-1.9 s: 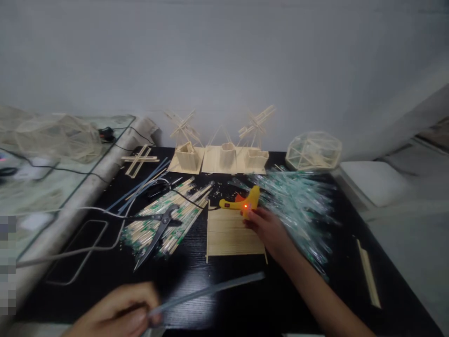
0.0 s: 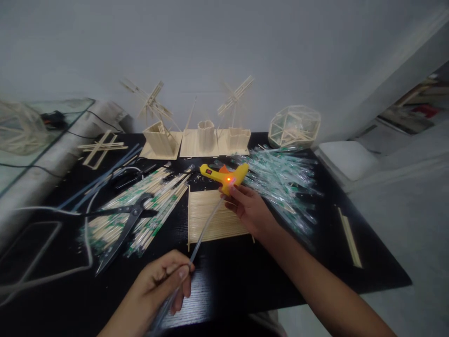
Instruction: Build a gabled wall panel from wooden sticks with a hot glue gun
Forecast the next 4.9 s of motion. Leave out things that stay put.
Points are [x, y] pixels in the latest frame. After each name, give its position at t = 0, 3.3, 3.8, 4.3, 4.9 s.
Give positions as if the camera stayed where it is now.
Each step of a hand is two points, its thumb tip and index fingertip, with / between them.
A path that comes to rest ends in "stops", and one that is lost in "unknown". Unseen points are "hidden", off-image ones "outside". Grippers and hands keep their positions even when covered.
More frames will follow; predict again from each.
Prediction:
yellow hot glue gun: [226, 178] hidden hidden [160, 239] [170, 237]
long translucent glue stick: [192, 259] hidden hidden [108, 238] [109, 235]
right hand: [229, 185]/[225, 187] [246, 203]/[244, 203] [248, 206]/[245, 207] [250, 210]/[246, 210] [251, 212]/[246, 212]

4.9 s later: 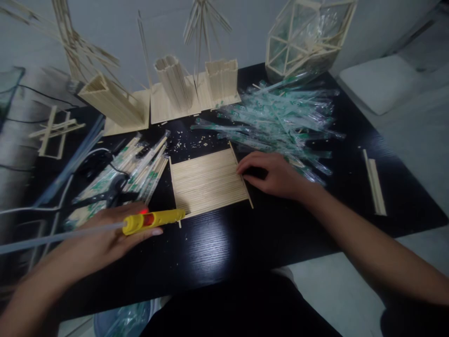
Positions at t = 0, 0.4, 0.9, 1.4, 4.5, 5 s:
yellow hot glue gun: [152, 220] [163, 215] [172, 214] [176, 213] [190, 203] [199, 206]
long translucent glue stick: [60, 238] [74, 229] [89, 231] [96, 229] [106, 204] [119, 220]
left hand: [155, 230]/[153, 223] [167, 224]/[163, 222] [179, 220]/[170, 222] [182, 218]/[175, 219] [196, 209]/[183, 213] [197, 212]/[193, 214]
right hand: [245, 176]/[239, 177] [246, 176]/[239, 177] [246, 175]/[240, 178] [247, 175]/[240, 177] [171, 195]/[170, 196] [244, 173]/[242, 172]

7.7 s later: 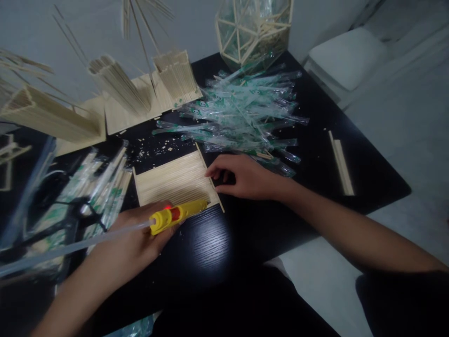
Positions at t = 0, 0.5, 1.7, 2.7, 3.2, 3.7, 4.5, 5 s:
yellow hot glue gun: [177, 214] [98, 246] [111, 248] [110, 252] [110, 254] [118, 242] [118, 248] [135, 240]
long translucent glue stick: [76, 247] outside outside outside outside outside [1, 297] [36, 279]
left hand: [178, 220]/[177, 219] [104, 256]/[110, 252] [117, 254]/[119, 255] unknown
right hand: [218, 188]/[208, 179] [215, 191]/[207, 180] [212, 192]/[207, 181] [59, 248]/[69, 251] outside [136, 193]/[134, 191] [217, 190]/[215, 191] [219, 189]/[217, 193]

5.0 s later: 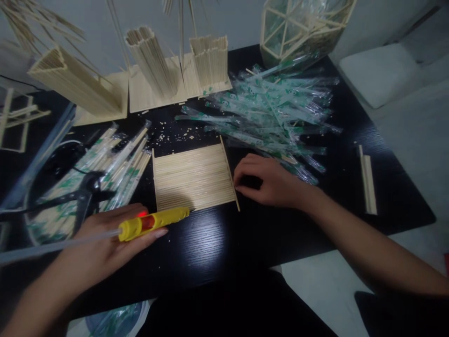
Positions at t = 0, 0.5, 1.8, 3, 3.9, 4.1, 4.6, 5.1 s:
yellow hot glue gun: [151, 223] [157, 222] [197, 209] [197, 206] [115, 188] [117, 168] [115, 170] [126, 174]
long translucent glue stick: [56, 246] [65, 246] [108, 230] [110, 212] [11, 181] [0, 199] outside [12, 231]
left hand: [160, 230]/[149, 232] [167, 228]/[159, 225] [203, 219]/[191, 222] [206, 216]/[198, 212] [131, 200]/[118, 201] [135, 177]/[131, 195] [134, 178]/[135, 196] [140, 182]/[142, 187]
right hand: [239, 186]/[237, 189] [240, 185]/[238, 189] [242, 186]/[239, 191] [234, 187]/[235, 187] [229, 188]/[232, 187] [228, 175]/[229, 177] [204, 164]/[206, 165] [228, 142]/[226, 140]

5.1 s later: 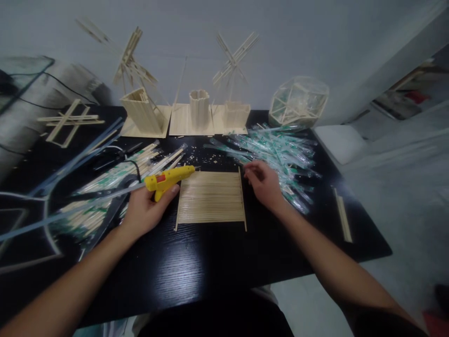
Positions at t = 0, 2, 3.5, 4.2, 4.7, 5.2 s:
yellow hot glue gun: [166, 180] [142, 168] [148, 168] [152, 171] [158, 176] [158, 175]
long translucent glue stick: [76, 210] [65, 212] [72, 207] [68, 200] [74, 192] [73, 188]
flat wooden stick panel with side rails: [211, 197] [202, 198] [215, 197] [222, 187] [230, 173] [230, 177]
left hand: [177, 188]/[172, 193] [173, 183]/[165, 181] [165, 174]/[169, 178] [163, 173]/[169, 184] [173, 181]/[175, 196] [166, 178]/[173, 196]
right hand: [247, 170]/[245, 168] [235, 181]/[234, 177] [230, 190]/[227, 185] [238, 181]/[236, 175] [247, 173]/[243, 167] [246, 175]/[243, 169]

